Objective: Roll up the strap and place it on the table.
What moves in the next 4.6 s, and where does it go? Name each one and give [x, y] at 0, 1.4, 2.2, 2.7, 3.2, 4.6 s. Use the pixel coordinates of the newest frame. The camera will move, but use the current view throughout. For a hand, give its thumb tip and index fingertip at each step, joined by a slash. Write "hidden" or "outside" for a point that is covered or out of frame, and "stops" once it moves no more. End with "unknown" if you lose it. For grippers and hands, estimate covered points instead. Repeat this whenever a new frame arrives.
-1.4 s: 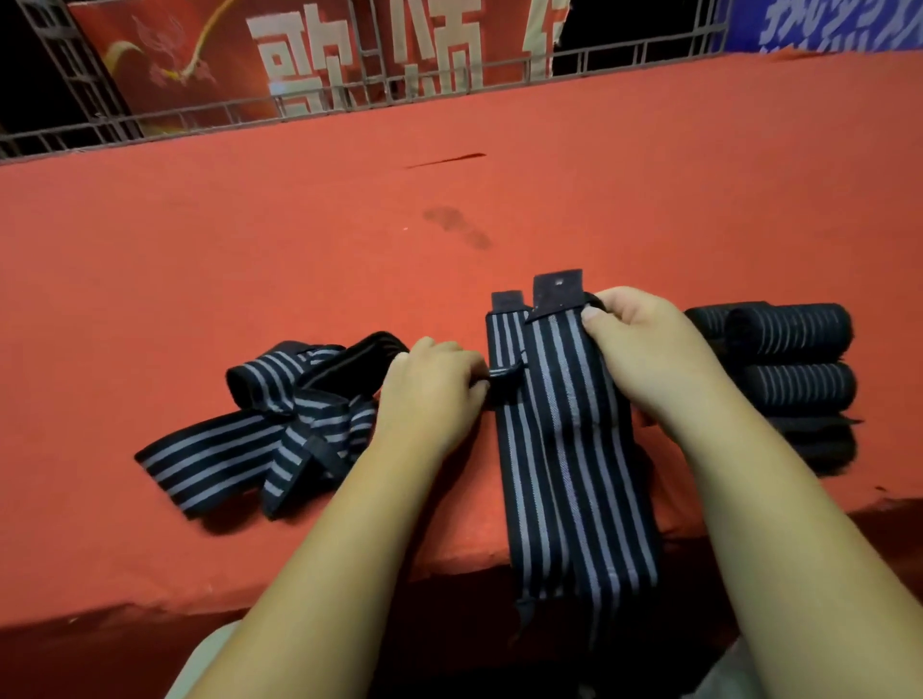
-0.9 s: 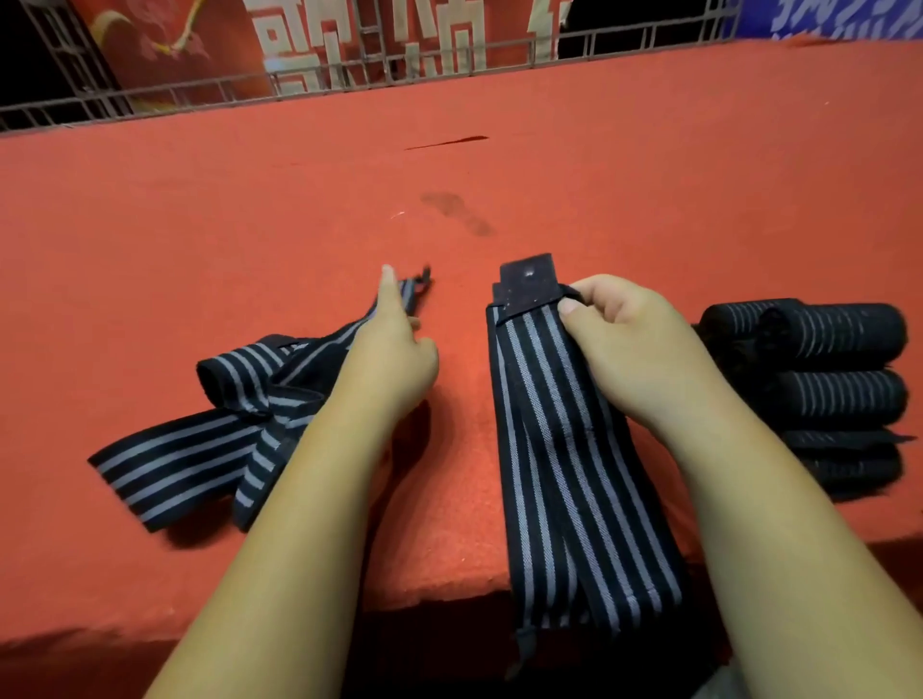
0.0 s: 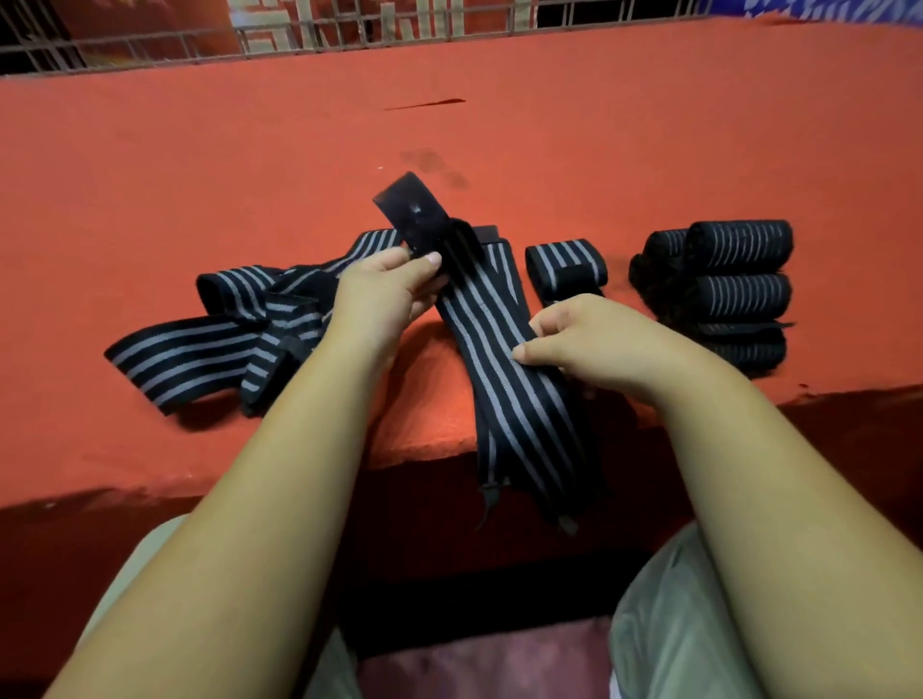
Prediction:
black strap with grey stripes: [498, 353] [435, 314] [435, 342] [435, 334] [379, 359] [379, 359]
black strap with grey stripes: [317, 295] [317, 295] [317, 295] [317, 295] [317, 295] [389, 268]
black strap with grey stripes: [195, 360] [195, 360] [195, 360] [195, 360] [195, 360] [229, 339]
left hand: [436, 265]/[440, 258] [401, 239]/[406, 248] [431, 235]/[434, 234] [409, 238]/[424, 235] [271, 286]/[298, 274] [178, 351]/[217, 315]
right hand: [516, 354]/[563, 362] [452, 308]/[460, 319] [460, 306]/[469, 305] [467, 286]/[461, 307] [374, 304]/[363, 320] [450, 255]/[425, 241]

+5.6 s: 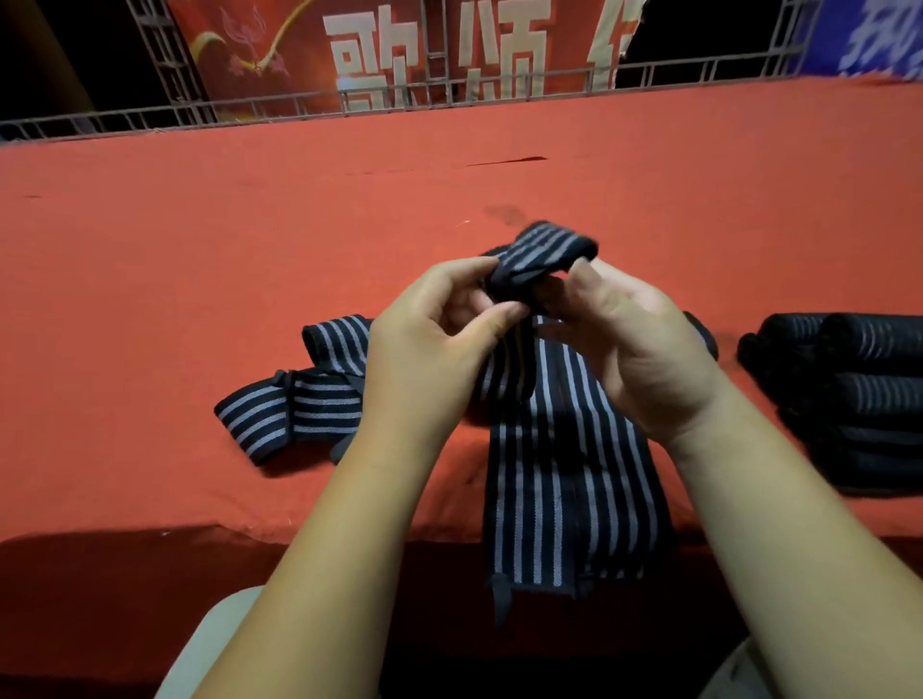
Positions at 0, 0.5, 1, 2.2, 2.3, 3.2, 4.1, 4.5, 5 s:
black strap with grey stripes: [531, 274] [526, 301] [486, 364] [497, 413] [507, 409] [502, 421] [513, 427] [510, 438] [511, 439]
left hand: [510, 311]/[497, 269] [495, 312]/[512, 289] [384, 276]/[398, 294] [395, 286]/[402, 286] [398, 294]/[406, 294] [438, 319]/[447, 322] [498, 287]/[505, 297] [500, 297]/[500, 307] [512, 301]/[500, 304]
right hand: [568, 271]/[526, 261] [563, 269]/[527, 294] [521, 371]/[499, 335] [505, 355]/[513, 382] [516, 366]/[521, 389] [512, 398]/[519, 392] [537, 364]/[549, 372] [542, 371]/[560, 390] [551, 364]/[561, 386]

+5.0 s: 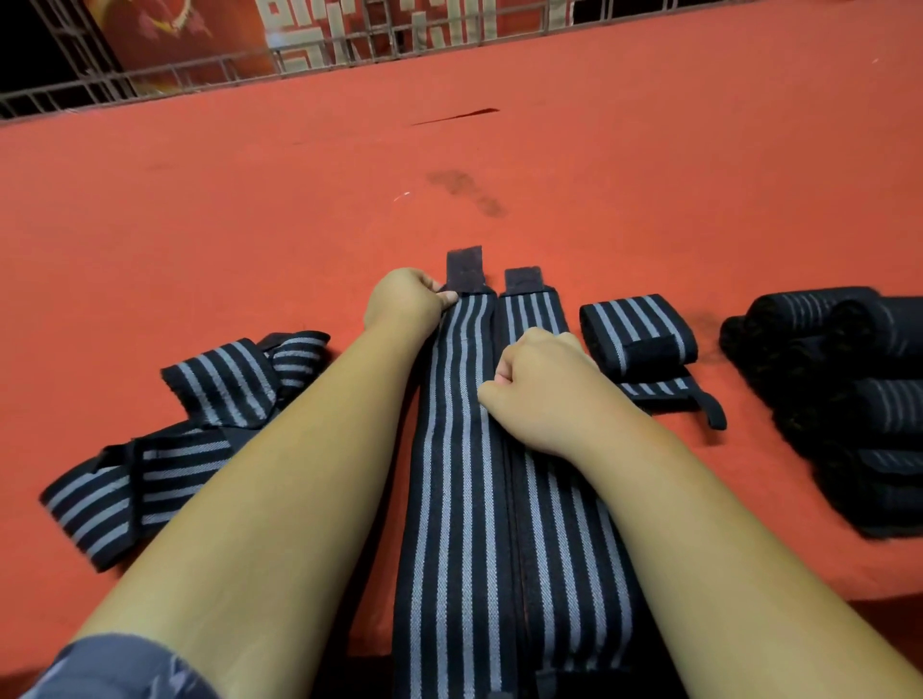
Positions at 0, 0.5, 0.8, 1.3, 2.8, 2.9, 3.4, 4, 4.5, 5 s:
black strap with grey stripes: hidden [461, 461] [389, 536] hidden [422, 594] [427, 592] [442, 565] [453, 603] [459, 571] [466, 554]
black strap with grey stripes: [459, 468] [458, 439] [390, 497] hidden [427, 571] [431, 569] [446, 545] [457, 580] [462, 555] [469, 538]
left hand: [454, 292]/[440, 296] [428, 253]/[411, 248] [266, 208]/[280, 143] unknown
right hand: [493, 380]/[508, 406] [486, 256]/[513, 206] [452, 187]/[420, 231] unknown

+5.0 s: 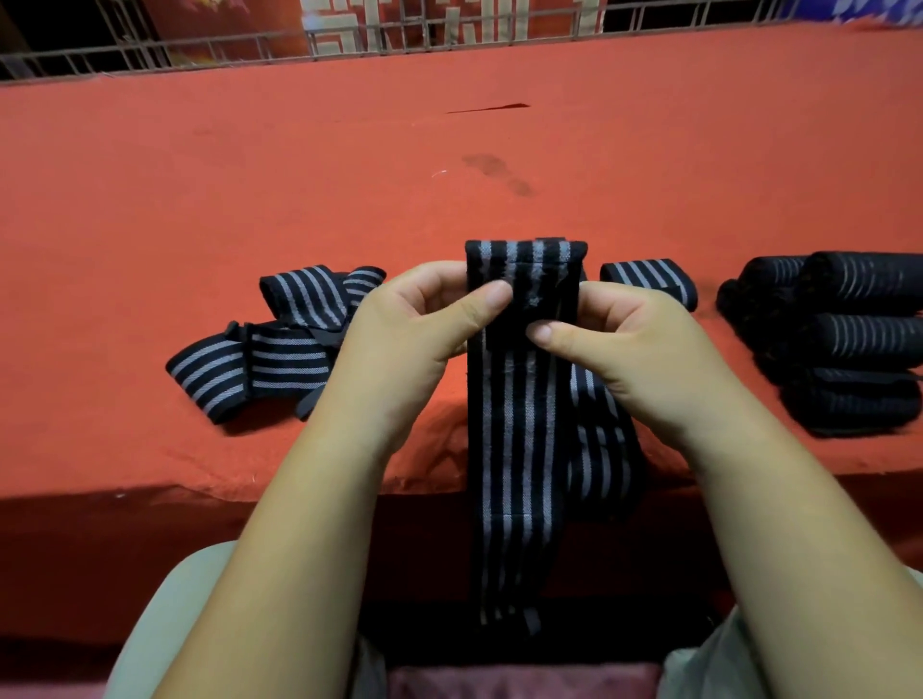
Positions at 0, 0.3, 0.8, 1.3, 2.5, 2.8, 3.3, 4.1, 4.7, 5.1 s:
black strap with grey stripes: [519, 396] [514, 393] [519, 378] [518, 386] [533, 377] [538, 374] [536, 364] [513, 372] stops
black strap with grey stripes: [519, 392] [514, 389] [519, 373] [518, 382] [533, 377] [538, 374] [536, 364] [513, 372] stops
left hand: [493, 295]/[497, 284] [492, 315]/[494, 295] [488, 320]/[490, 298] [463, 312]/[477, 279] [501, 309]/[499, 269] [510, 350]/[503, 265] [505, 337]/[505, 294] [482, 336]/[481, 296] [470, 319]/[494, 303] [489, 327]/[480, 282]
right hand: [542, 332]/[526, 310] [532, 328]/[517, 311] [540, 303]/[527, 300] [538, 319]/[521, 331] [554, 308]/[527, 286] [563, 302]/[539, 285] [548, 322]/[546, 291] [575, 270]/[523, 307] [546, 338]/[531, 289] [549, 341]/[519, 285]

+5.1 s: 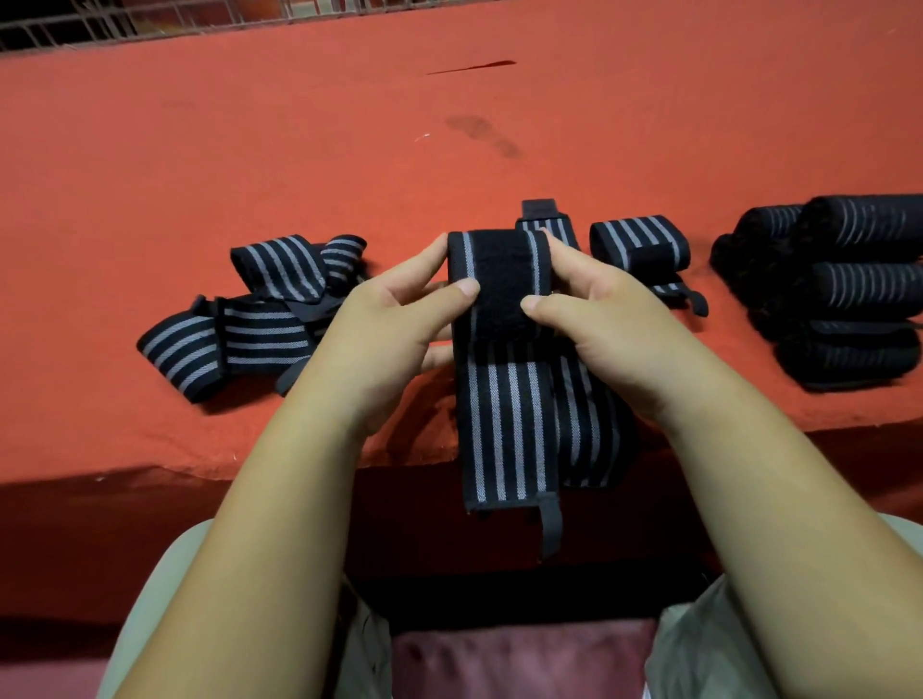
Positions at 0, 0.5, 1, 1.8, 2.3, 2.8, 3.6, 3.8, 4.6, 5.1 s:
black strap with grey stripes: [502, 334] [498, 315] [513, 295] [494, 292] [505, 282] [612, 274] [685, 325] [681, 325] [690, 323] [690, 323]
black strap with grey stripes: [502, 334] [498, 315] [513, 295] [494, 292] [505, 282] [612, 274] [685, 325] [681, 325] [690, 323] [690, 323]
left hand: [471, 290]/[460, 243] [464, 302]/[465, 242] [464, 296]/[484, 304] [452, 283]/[467, 282] [485, 311]/[483, 258] [594, 314]/[581, 286] [671, 334]/[643, 313] [660, 341]/[638, 323] [412, 300]/[426, 291] [259, 346]/[272, 294]
right hand: [534, 302]/[501, 244] [526, 290]/[513, 273] [536, 288]/[543, 258] [539, 263]/[512, 292] [529, 286]/[537, 251] [640, 272]/[634, 256] [729, 307]/[731, 297] [729, 310]/[737, 278] [544, 284]/[525, 282] [394, 322]/[388, 320]

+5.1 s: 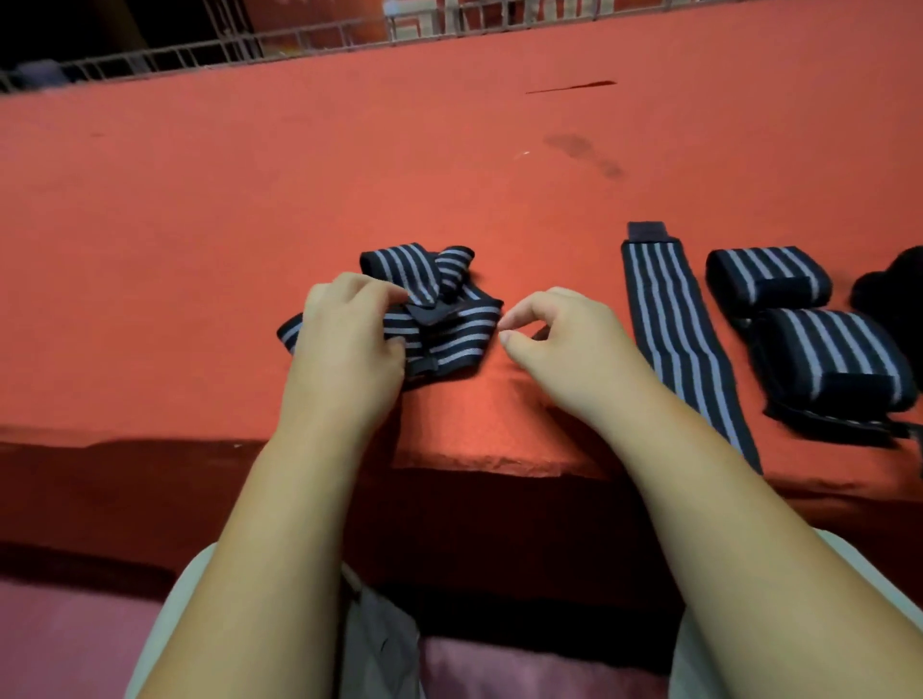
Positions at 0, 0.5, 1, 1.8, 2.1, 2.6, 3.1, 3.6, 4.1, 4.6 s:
black strap with grey stripes: [415, 277] [411, 276] [425, 264] [341, 192] [338, 137] [384, 71] outside [551, 187] [616, 303] [661, 295]
left hand: [381, 344]/[396, 298] [408, 296]/[415, 297] [385, 251]/[390, 242] [255, 51]/[268, 57] outside [384, 229]/[389, 232] [301, 8]/[318, 1] [507, 237]/[492, 263] [553, 405]/[519, 421] [586, 414]/[569, 413]
right hand: [506, 334]/[501, 331] [468, 358]/[459, 317] [472, 305]/[470, 311] [423, 227]/[478, 202] [345, 65]/[352, 48] outside outside outside [688, 147]/[681, 160] [801, 109]/[785, 116]

